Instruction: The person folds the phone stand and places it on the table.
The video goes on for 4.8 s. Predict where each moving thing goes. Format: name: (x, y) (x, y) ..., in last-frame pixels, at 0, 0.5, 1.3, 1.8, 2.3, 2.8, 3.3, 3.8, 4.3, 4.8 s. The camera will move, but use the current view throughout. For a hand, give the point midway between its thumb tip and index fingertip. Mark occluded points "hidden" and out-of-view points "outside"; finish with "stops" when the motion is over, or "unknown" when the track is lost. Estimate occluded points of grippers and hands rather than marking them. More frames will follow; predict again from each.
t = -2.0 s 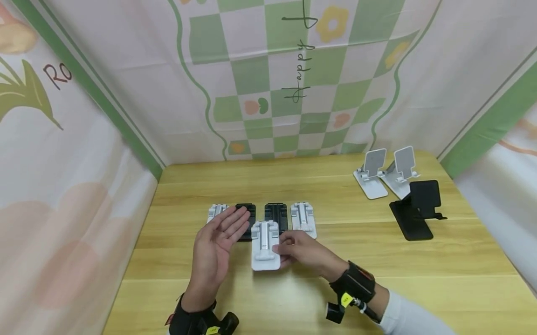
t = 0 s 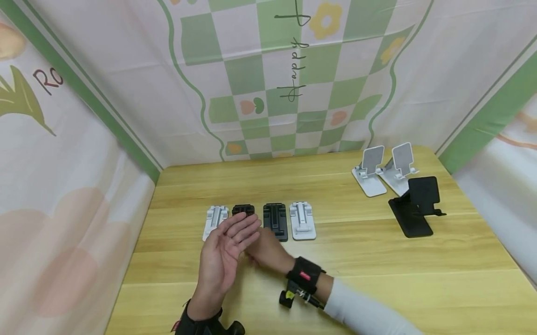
black folding phone stand: (417, 207) (417, 207) (416, 207) (415, 208) (415, 209) (415, 209) (389, 200) (333, 216) (305, 230) (295, 229)
left hand: (243, 218) (247, 219) (249, 220) (252, 220) (254, 221) (252, 221) (261, 224) (282, 231) (294, 238) (291, 241)
right hand: (250, 245) (343, 179) (437, 174) (444, 179) (444, 179) (433, 181) (412, 174) (351, 184) (317, 197) (306, 197)

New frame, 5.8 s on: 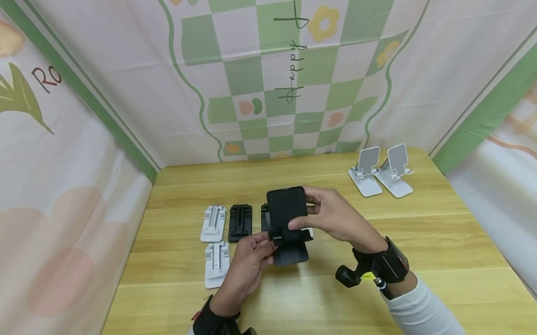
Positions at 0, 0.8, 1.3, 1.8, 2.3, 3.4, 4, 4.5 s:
black folding phone stand: (288, 226) (288, 228) (289, 228) (289, 228) (286, 228) (269, 223) stops
left hand: (285, 238) (286, 238) (282, 237) (283, 237) (286, 234) (272, 229) stops
right hand: (296, 211) (294, 207) (294, 205) (295, 203) (288, 199) (283, 234) (278, 245) (280, 243)

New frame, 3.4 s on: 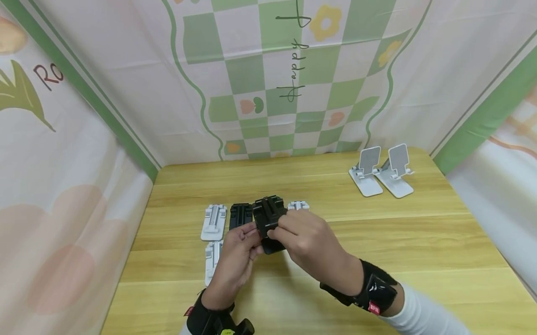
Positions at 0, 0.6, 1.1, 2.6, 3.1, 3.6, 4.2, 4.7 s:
black folding phone stand: (270, 222) (271, 222) (270, 223) (280, 229) (279, 232) (267, 256) (256, 262) (257, 265)
left hand: (273, 228) (272, 227) (271, 226) (272, 228) (268, 230) (224, 216) (227, 217) (233, 217)
right hand: (284, 233) (279, 245) (281, 242) (295, 226) (296, 232) (287, 254) (273, 262) (274, 260)

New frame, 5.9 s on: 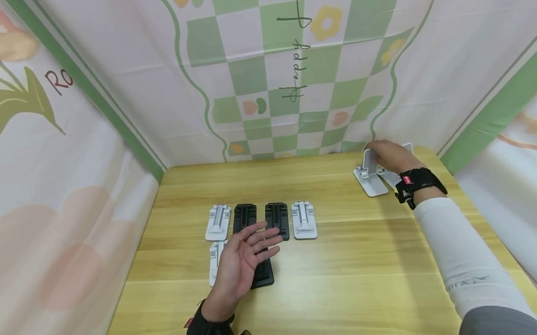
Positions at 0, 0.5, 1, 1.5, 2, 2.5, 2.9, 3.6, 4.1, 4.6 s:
white folding phone stand: (370, 172) (367, 173) (340, 170) (306, 211) (300, 233) (296, 228) (293, 227) (294, 231) (292, 229) (288, 231)
left hand: (265, 226) (266, 227) (276, 228) (289, 231) (299, 242) (294, 239) (292, 240) (294, 242) (293, 239) (289, 238)
right hand: (380, 156) (376, 157) (358, 154) (319, 188) (302, 210) (298, 211) (296, 216) (297, 210) (290, 196) (287, 203)

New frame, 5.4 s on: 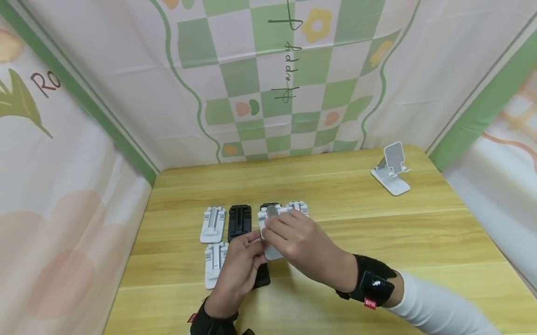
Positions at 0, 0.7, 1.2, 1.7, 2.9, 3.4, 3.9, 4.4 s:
white folding phone stand: (273, 230) (270, 231) (269, 231) (272, 231) (275, 233) (275, 233) (285, 239) (295, 253)
left hand: (277, 236) (272, 235) (269, 234) (270, 234) (273, 234) (273, 235) (260, 230) (251, 229)
right hand: (277, 235) (274, 241) (294, 225) (293, 231) (295, 235) (296, 236) (304, 242) (315, 257)

